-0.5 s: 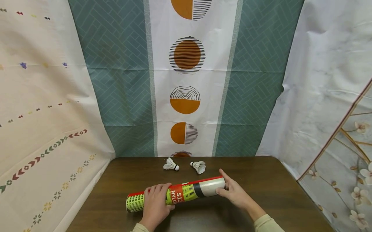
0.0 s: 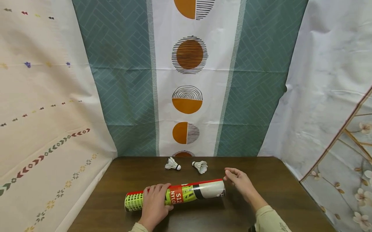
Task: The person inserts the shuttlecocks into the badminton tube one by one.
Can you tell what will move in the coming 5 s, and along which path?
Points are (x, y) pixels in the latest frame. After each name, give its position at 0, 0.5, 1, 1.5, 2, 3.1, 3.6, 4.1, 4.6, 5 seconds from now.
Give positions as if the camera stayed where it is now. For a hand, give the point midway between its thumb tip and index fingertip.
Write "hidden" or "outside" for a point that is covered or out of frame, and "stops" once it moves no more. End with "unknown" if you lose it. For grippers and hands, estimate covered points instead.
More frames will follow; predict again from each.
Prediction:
green and red badminton tube: (176, 195) (175, 198) (175, 198) (168, 191) (173, 191) (175, 194) (175, 195) (177, 202) (168, 204) (167, 205)
white shuttlecock: (201, 167) (199, 167) (201, 166) (222, 173) hidden hidden hidden hidden hidden hidden
left hand: (171, 197) (169, 201) (169, 201) (165, 195) (169, 194) (171, 197) (170, 198) (170, 204) (162, 206) (161, 207)
right hand: (223, 171) (203, 162) (203, 164) (226, 168) (217, 173) (214, 177) (218, 172) (195, 160) (169, 163) (175, 166)

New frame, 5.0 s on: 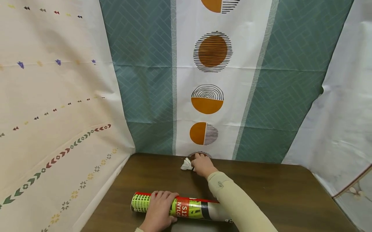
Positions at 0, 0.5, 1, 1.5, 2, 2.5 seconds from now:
green and red badminton tube: (183, 208) (181, 208) (178, 197) (188, 194) (190, 194) (184, 188)
white shuttlecock: (188, 165) (192, 169) (245, 178) hidden hidden hidden
left hand: (177, 209) (175, 210) (174, 201) (183, 197) (185, 197) (180, 190)
right hand: (191, 168) (188, 166) (242, 170) (237, 178) (235, 180) (241, 176)

